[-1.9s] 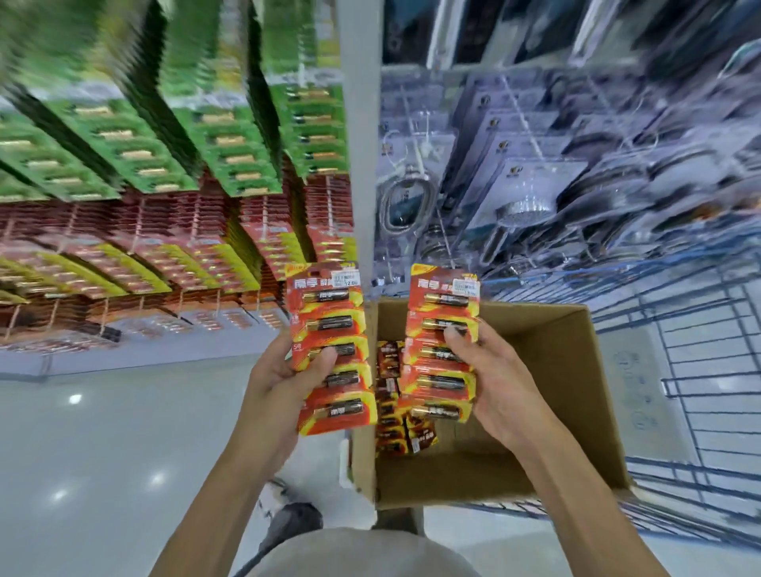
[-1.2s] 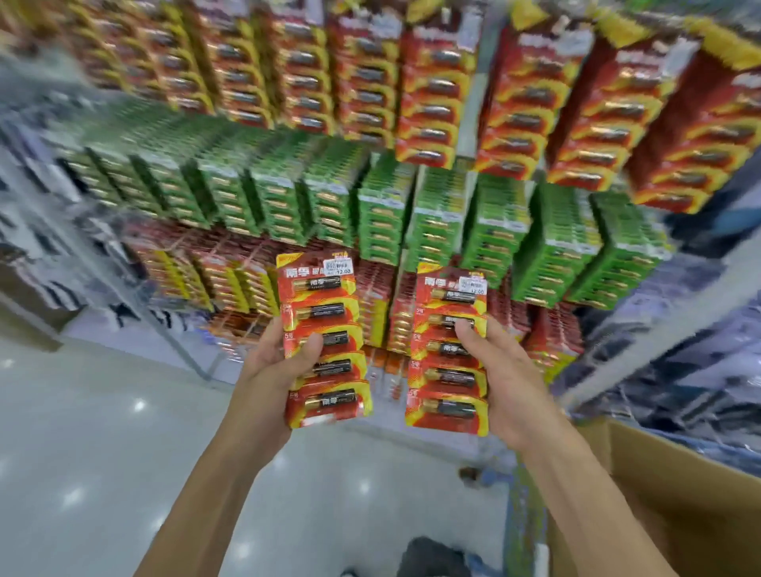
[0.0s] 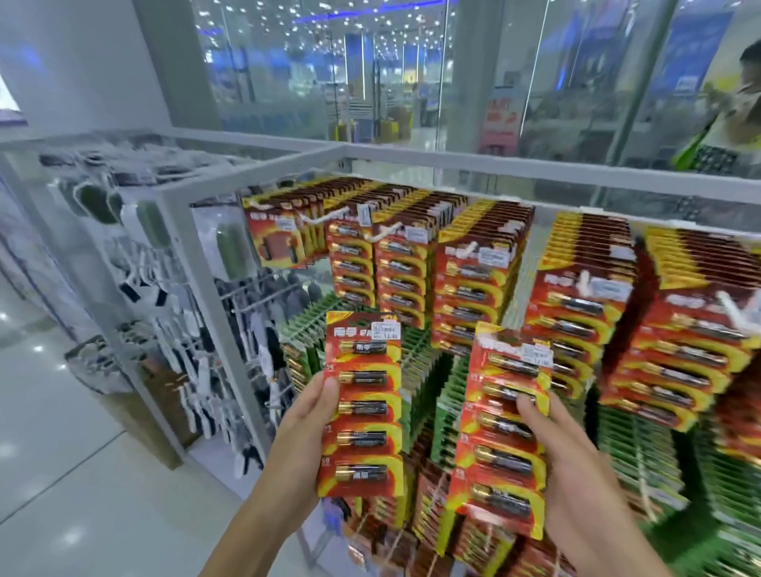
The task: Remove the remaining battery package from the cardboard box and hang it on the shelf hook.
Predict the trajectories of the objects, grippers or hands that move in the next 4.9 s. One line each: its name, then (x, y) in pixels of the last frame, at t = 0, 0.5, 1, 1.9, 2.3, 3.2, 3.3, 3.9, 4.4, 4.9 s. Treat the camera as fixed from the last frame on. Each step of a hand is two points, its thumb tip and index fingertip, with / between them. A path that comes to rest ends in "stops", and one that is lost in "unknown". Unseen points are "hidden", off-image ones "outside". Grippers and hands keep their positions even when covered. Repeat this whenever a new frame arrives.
red and yellow battery pack: (363, 404) (294, 288) (282, 279) (316, 259) (319, 257) (336, 269) (336, 269) hidden hidden hidden
red and yellow battery pack: (504, 428) (439, 381) (411, 378) (380, 303) (390, 285) (394, 276) (394, 276) hidden hidden hidden
left hand: (337, 376)/(359, 367) (285, 280)/(309, 275) (279, 264)/(301, 262) (318, 248)/(332, 252) (319, 252)/(330, 261) (364, 426)/(379, 437) (399, 469)/(412, 485) outside unknown
right hand: (513, 390)/(527, 375) (439, 346)/(445, 326) (397, 333)/(434, 315) (366, 274)/(379, 262) (379, 267)/(377, 270) (480, 522)/(485, 526) outside unknown

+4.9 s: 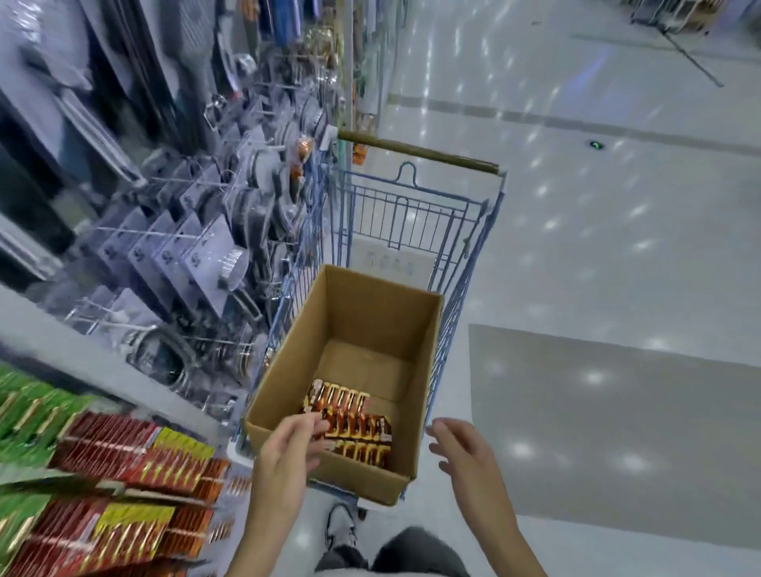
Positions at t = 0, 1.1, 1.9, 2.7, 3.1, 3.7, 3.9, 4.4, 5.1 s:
red and yellow battery pack: hidden (342, 452) (333, 441) (347, 433) (331, 387) outside outside hidden hidden
red and yellow battery pack: hidden (355, 417) (355, 417) (348, 400) (343, 351) (247, 539) outside hidden hidden
left hand: (306, 418)/(324, 418) (357, 437)/(351, 448) (340, 438)/(332, 447) (341, 427)/(328, 436) (322, 384)/(303, 386) outside outside unknown
right hand: (435, 420)/(428, 426) (357, 368)/(360, 373) (361, 394)/(347, 400) (361, 399)/(345, 407) (336, 345)/(325, 345) (208, 544)/(183, 537) outside unknown

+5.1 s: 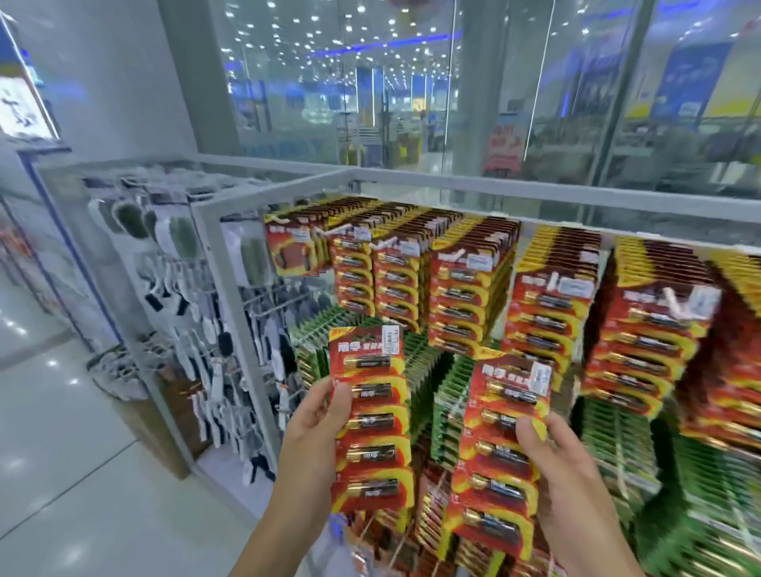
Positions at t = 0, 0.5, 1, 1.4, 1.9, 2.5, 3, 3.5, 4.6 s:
red and yellow battery pack: (370, 416) (324, 300) (323, 290) (346, 276) (347, 272) stops
red and yellow battery pack: (499, 450) (420, 353) (388, 330) (375, 318) (384, 288) (392, 281) stops
left hand: (344, 377)/(353, 370) (303, 278)/(319, 275) (305, 263)/(321, 265) (329, 254)/(343, 263) (326, 258)/(336, 264) (334, 341)/(351, 343) (515, 539)/(530, 555) outside unknown
right hand: (512, 405)/(523, 382) (419, 319)/(443, 308) (382, 296)/(411, 285) (368, 289)/(404, 269) (372, 268)/(381, 289) (430, 374)/(435, 372) outside unknown

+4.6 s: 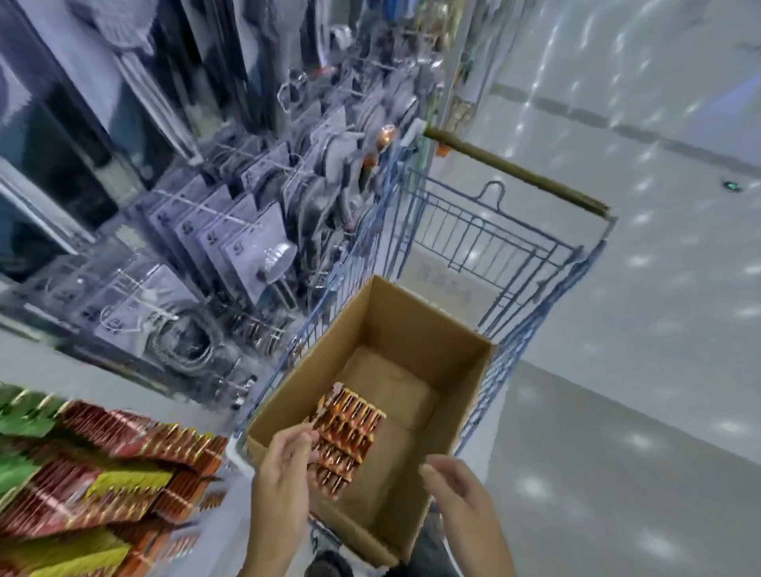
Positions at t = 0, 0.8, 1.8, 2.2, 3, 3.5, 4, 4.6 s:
red and yellow battery pack: (346, 433) (346, 433) (357, 453) (363, 458) (280, 501) outside hidden hidden
red and yellow battery pack: (356, 410) (356, 410) (347, 407) (352, 411) (345, 392) outside hidden hidden
left hand: (303, 435)/(315, 427) (341, 417)/(326, 434) (349, 440)/(339, 444) (350, 441)/(340, 445) (259, 518)/(231, 509) unknown
right hand: (421, 455)/(421, 455) (397, 371)/(394, 370) (349, 422)/(358, 398) (353, 417)/(349, 404) (351, 406)/(324, 391) outside unknown

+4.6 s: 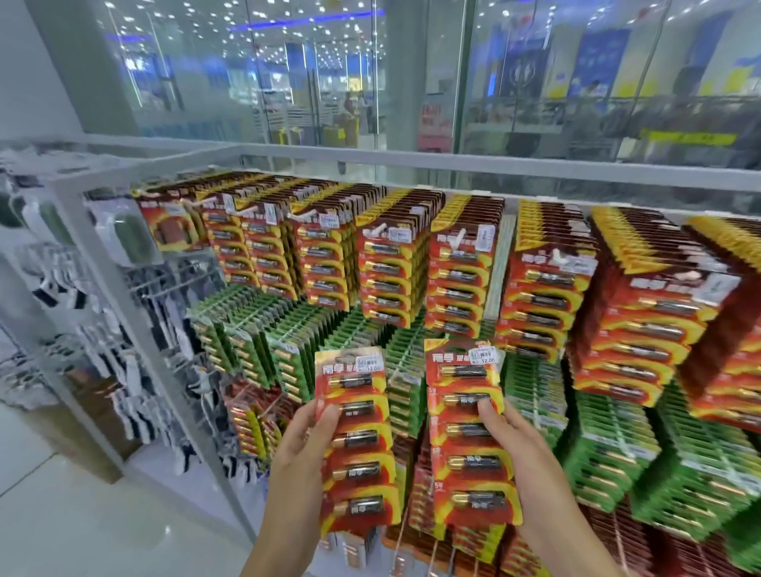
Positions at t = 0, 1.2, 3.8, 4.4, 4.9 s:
red and yellow battery pack: (356, 438) (367, 286) hidden hidden hidden
red and yellow battery pack: (471, 431) (434, 365) hidden hidden hidden
left hand: (338, 401)/(341, 396) (358, 269)/(368, 271) outside outside outside
right hand: (482, 384)/(476, 373) (451, 324)/(467, 317) unknown

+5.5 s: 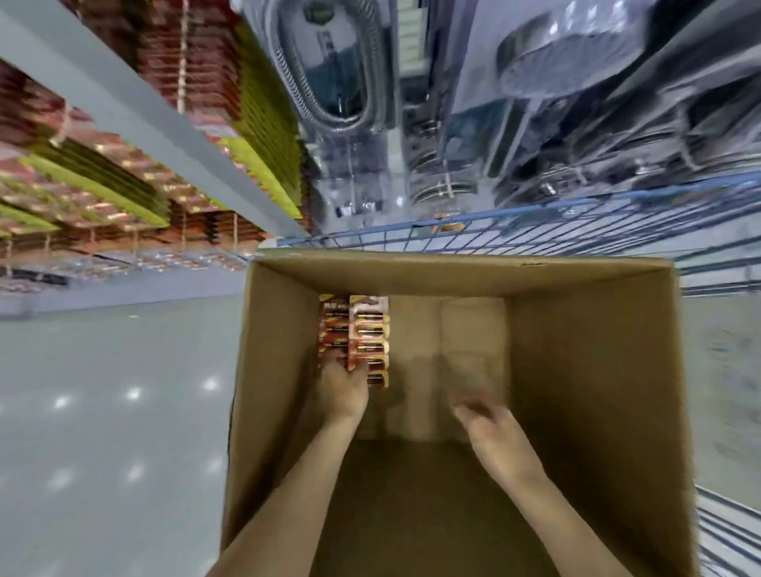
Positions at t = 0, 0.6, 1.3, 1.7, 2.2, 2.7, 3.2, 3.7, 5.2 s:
red and yellow battery pack: (370, 340) (380, 353) (341, 455) (336, 460) (342, 454) (305, 442) outside hidden hidden
red and yellow battery pack: (334, 333) (334, 333) (334, 333) (334, 338) (409, 363) (575, 532) hidden hidden hidden
left hand: (369, 356)/(359, 350) (388, 365)/(379, 357) (353, 440)/(338, 426) (341, 450)/(334, 434) (349, 449)/(341, 432) (298, 484)/(298, 418) outside unknown
right hand: (455, 400)/(450, 399) (477, 392)/(472, 390) (358, 344)/(364, 335) (338, 335)/(348, 330) (424, 354)/(426, 344) (571, 391)/(550, 353) (122, 535)/(40, 453) unknown

